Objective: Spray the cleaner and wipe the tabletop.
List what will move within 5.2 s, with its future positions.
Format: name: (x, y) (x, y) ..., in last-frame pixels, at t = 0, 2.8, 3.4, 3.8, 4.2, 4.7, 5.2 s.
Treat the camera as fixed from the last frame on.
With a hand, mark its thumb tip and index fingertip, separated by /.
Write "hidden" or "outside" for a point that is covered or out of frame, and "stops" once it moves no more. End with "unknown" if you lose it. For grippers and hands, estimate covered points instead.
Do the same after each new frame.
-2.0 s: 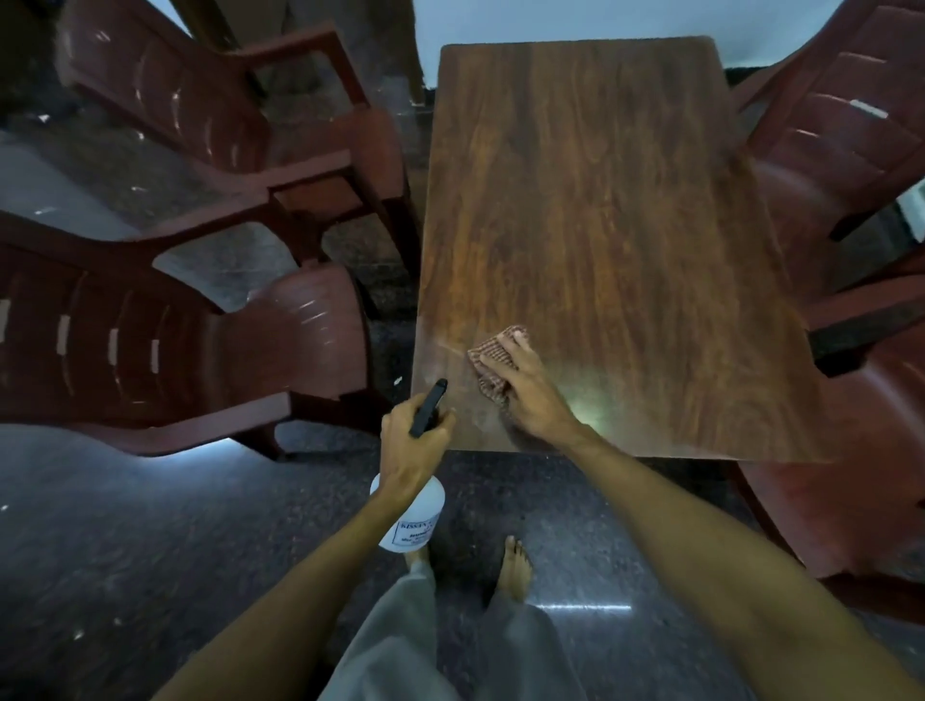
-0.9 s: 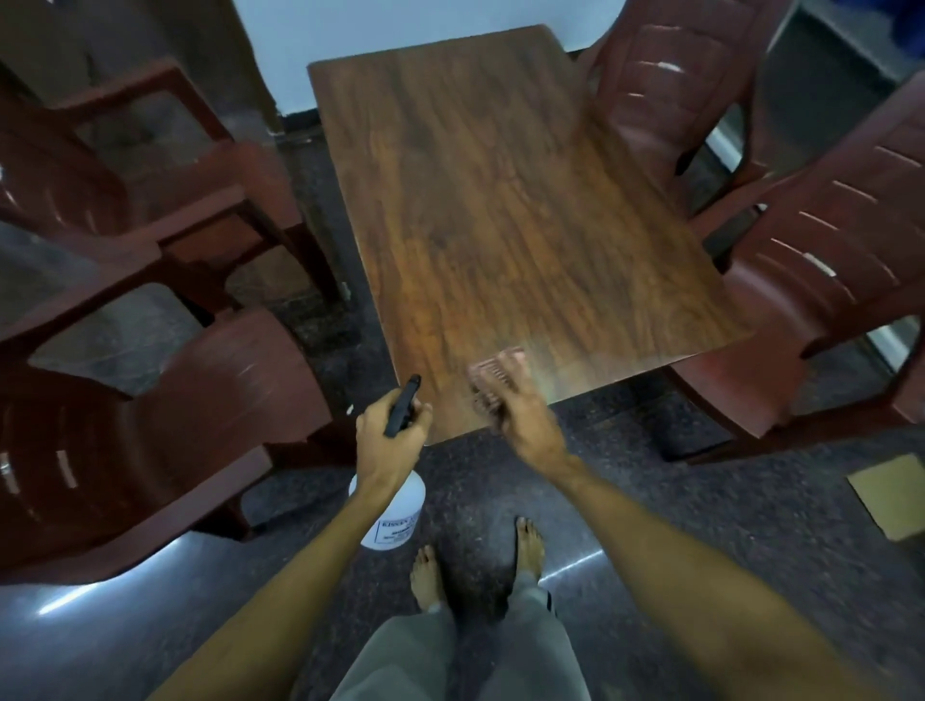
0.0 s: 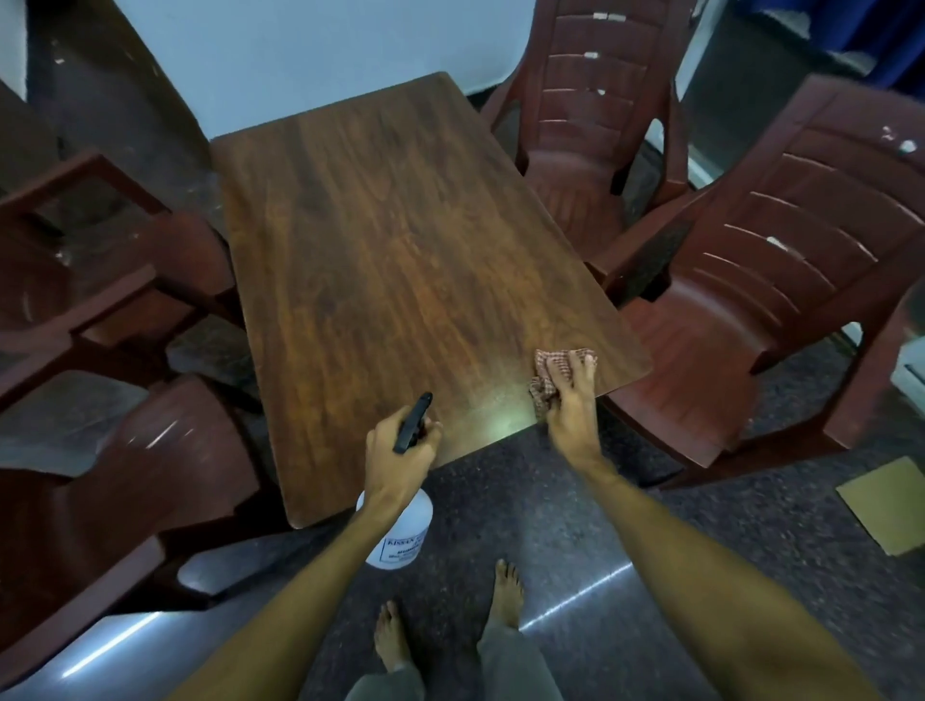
white spray bottle with black nozzle: (403, 522) hidden hidden hidden hidden (247, 385) (219, 448)
red and white checkered cloth: (559, 376) hidden hidden hidden hidden (336, 294) (268, 404)

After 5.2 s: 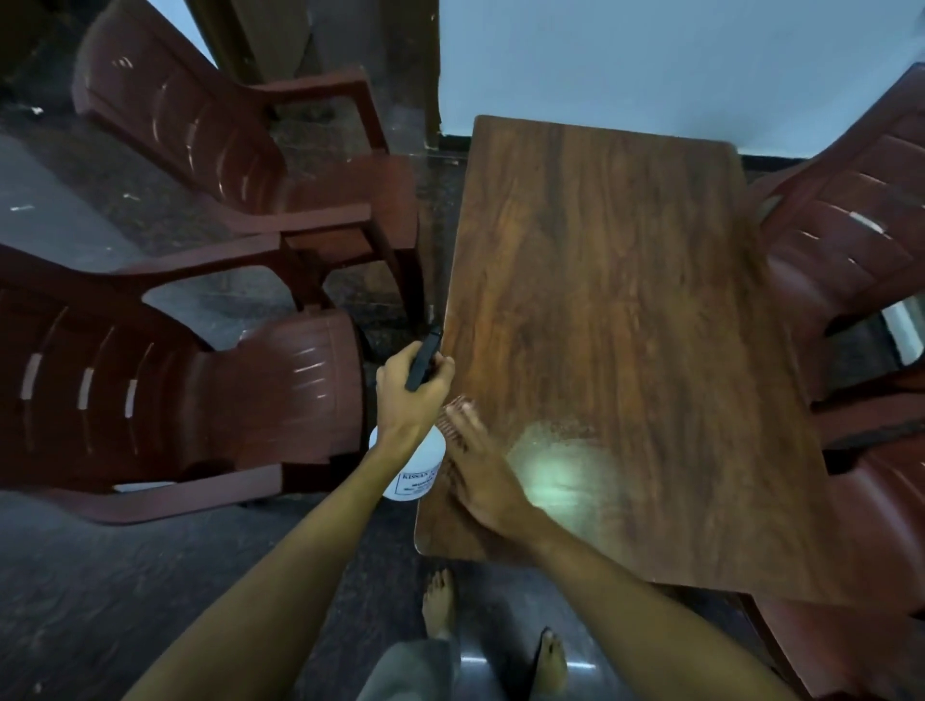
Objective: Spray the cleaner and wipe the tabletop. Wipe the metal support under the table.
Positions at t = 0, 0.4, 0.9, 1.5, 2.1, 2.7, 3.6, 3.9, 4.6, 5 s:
white spray bottle with black nozzle: (416, 458) (493, 538) (582, 675) outside outside outside (574, 580) (579, 572) (579, 542) (577, 524)
red and white checkered cloth: (455, 422) (566, 476) (729, 532) (447, 523) (661, 547) (796, 613) (655, 533) (667, 529) (672, 509) (668, 476)
left hand: (443, 357)/(439, 373) (534, 427)/(527, 443) (614, 545)/(610, 562) (414, 583)/(413, 607) (572, 598)/(570, 619) (712, 645)/(711, 667) (604, 535)/(601, 545) (617, 535)/(612, 542) (622, 508)/(614, 516) (617, 488)/(611, 490)
right hand: (441, 457)/(436, 416) (566, 505)/(551, 468) (703, 563)/(710, 514) (461, 558)/(435, 519) (651, 579)/(647, 539) (793, 681)/(787, 616) (672, 540)/(673, 524) (684, 537)/(684, 520) (690, 517)/(695, 500) (684, 484)/(692, 468)

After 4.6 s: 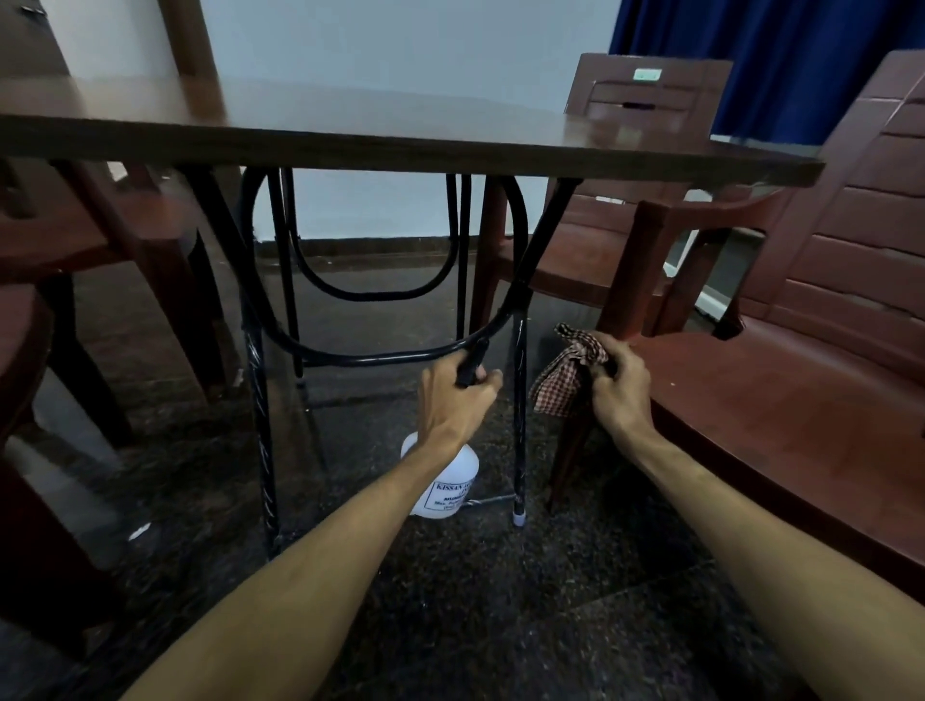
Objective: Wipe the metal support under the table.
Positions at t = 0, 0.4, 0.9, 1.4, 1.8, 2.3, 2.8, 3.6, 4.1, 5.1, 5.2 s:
white spray bottle with black nozzle: (448, 476) (443, 460) (437, 457) (447, 459) (470, 433) (449, 465) (451, 488) (453, 560) (445, 570) (461, 598) (461, 598)
red and white checkered cloth: (568, 370) (544, 334) (515, 331) (522, 371) (550, 342) (516, 347) (514, 358) (517, 405) (512, 489) (533, 502) (525, 493)
left hand: (491, 373)/(483, 386) (479, 362)/(472, 371) (464, 372)/(460, 378) (473, 377)/(469, 386) (500, 349)/(495, 360) (477, 385)/(471, 397) (479, 409)/(473, 419) (488, 483)/(478, 493) (476, 494)/(468, 502) (496, 521)/(491, 528) (495, 523)/(489, 530)
right hand: (595, 363)/(587, 333) (567, 331)/(564, 301) (521, 344)/(515, 315) (524, 378)/(508, 359) (574, 349)/(560, 315) (530, 365)/(516, 332) (540, 377)/(519, 344) (539, 409)/(521, 384) (539, 505)/(512, 481) (552, 518)/(540, 487) (542, 512)/(529, 479)

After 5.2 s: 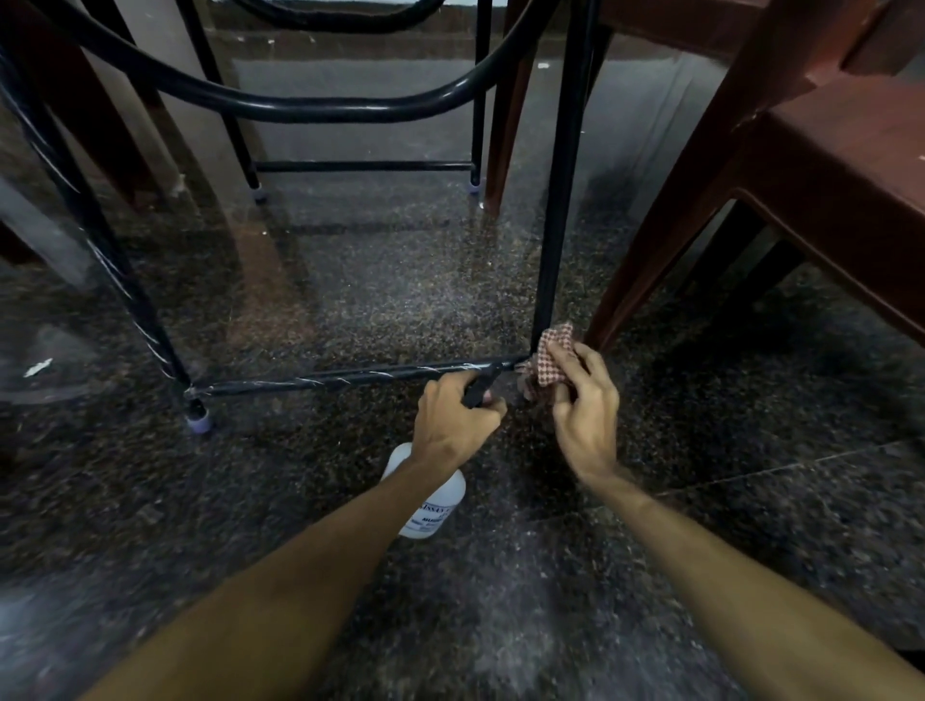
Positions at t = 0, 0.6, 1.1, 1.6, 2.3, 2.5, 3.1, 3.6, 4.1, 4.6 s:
white spray bottle with black nozzle: (435, 496) (403, 506) (362, 526) (322, 536) (223, 577) (203, 583) (153, 590) (116, 607) (95, 605) (131, 588)
red and white checkered cloth: (548, 361) (528, 391) (493, 370) (477, 374) (324, 382) (357, 381) (211, 402) (214, 410) (215, 435) (217, 367)
left hand: (496, 399)/(485, 410) (459, 406)/(448, 419) (407, 418)/(397, 431) (374, 425)/(362, 444) (262, 448)/(249, 463) (237, 452)/(227, 464) (169, 444)/(171, 463) (121, 469)/(120, 483) (98, 470)/(89, 492) (150, 440)/(150, 461)
right hand: (569, 390)/(557, 343) (549, 416)/(529, 372) (513, 397)/(495, 352) (506, 392)/(479, 350) (355, 395)/(318, 375) (383, 392)/(351, 369) (237, 408)/(202, 383) (258, 424)/(210, 405) (247, 447)/(203, 433) (263, 378)/(215, 337)

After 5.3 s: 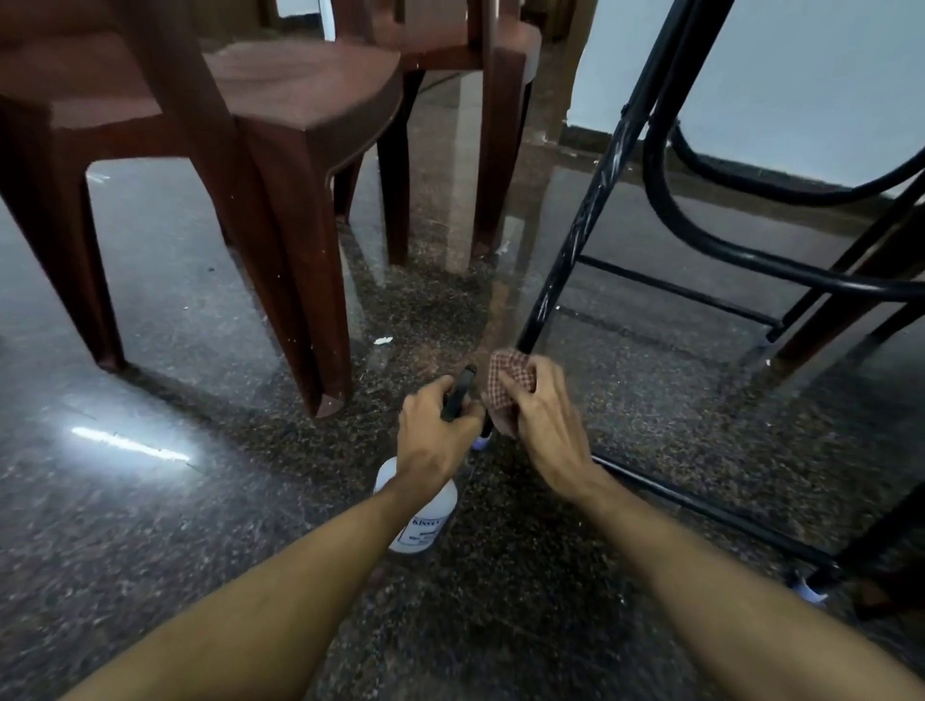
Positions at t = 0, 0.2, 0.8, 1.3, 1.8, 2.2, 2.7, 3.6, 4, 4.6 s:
white spray bottle with black nozzle: (425, 509) (440, 476) (468, 386) (484, 351) (477, 345) (479, 340) (474, 339) (445, 389) (432, 432) (413, 452)
red and white checkered cloth: (507, 386) (550, 292) (625, 261) (614, 165) (606, 177) (673, 182) (576, 120) (561, 294) (544, 299) (559, 372)
left hand: (467, 405)/(458, 418) (486, 371)/(471, 384) (536, 261)/(515, 287) (542, 223)/(520, 248) (531, 211)/(512, 237) (540, 197)/(525, 222) (527, 195)/(511, 221) (494, 265)/(484, 286) (482, 315)/(467, 337) (462, 344)/(445, 365)
right hand: (505, 394)/(505, 361) (555, 321)/(548, 278) (646, 291)/(632, 235) (619, 198)/(619, 128) (629, 191)/(629, 134) (716, 167)/(726, 113) (593, 156)/(591, 99) (579, 281)/(579, 259) (569, 336)/(539, 290) (578, 364)/(569, 336)

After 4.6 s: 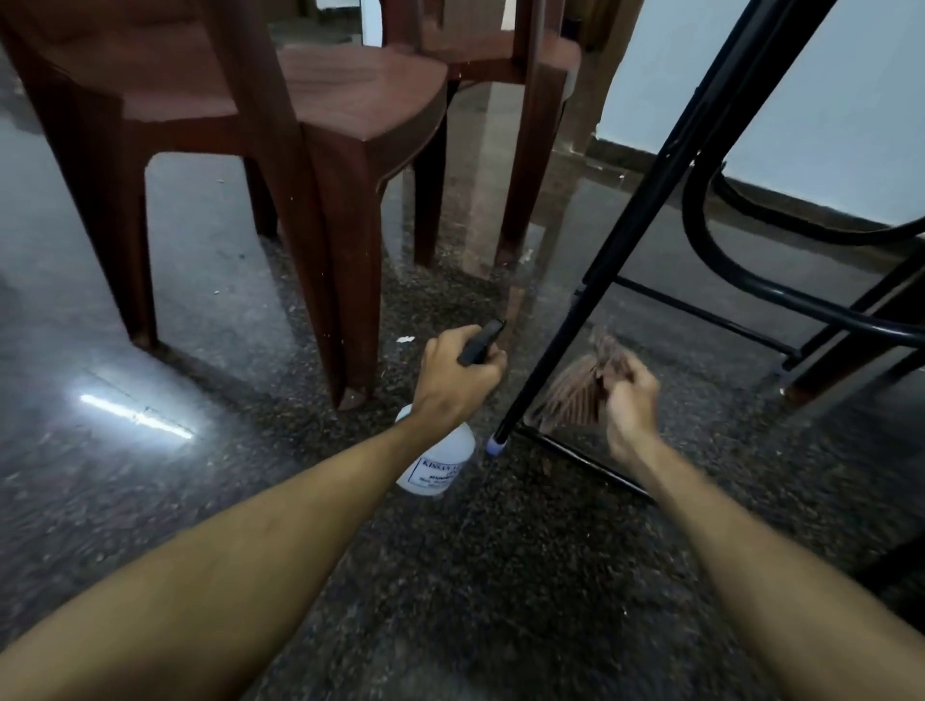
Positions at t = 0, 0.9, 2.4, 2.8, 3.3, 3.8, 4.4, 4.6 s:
white spray bottle with black nozzle: (441, 452) (437, 466) (480, 520) (539, 546) (597, 569) (659, 594) (712, 572) (753, 561)
red and white checkered cloth: (582, 386) (554, 428) (584, 463) (657, 503) (782, 560) (853, 626) (900, 563) outside
left hand: (495, 352)/(477, 371) (485, 369)/(469, 387) (544, 441)/(534, 453) (614, 470)/(598, 483) (679, 495)/(670, 506) (753, 531)/(737, 540) (818, 504)/(803, 515) (871, 486)/(858, 496)
right hand: (603, 379)/(596, 351) (486, 423)/(485, 396) (603, 503)/(574, 474) (672, 542)/(643, 518) (785, 597)/(750, 555) (870, 622)/(882, 605) (913, 548)/outside outside

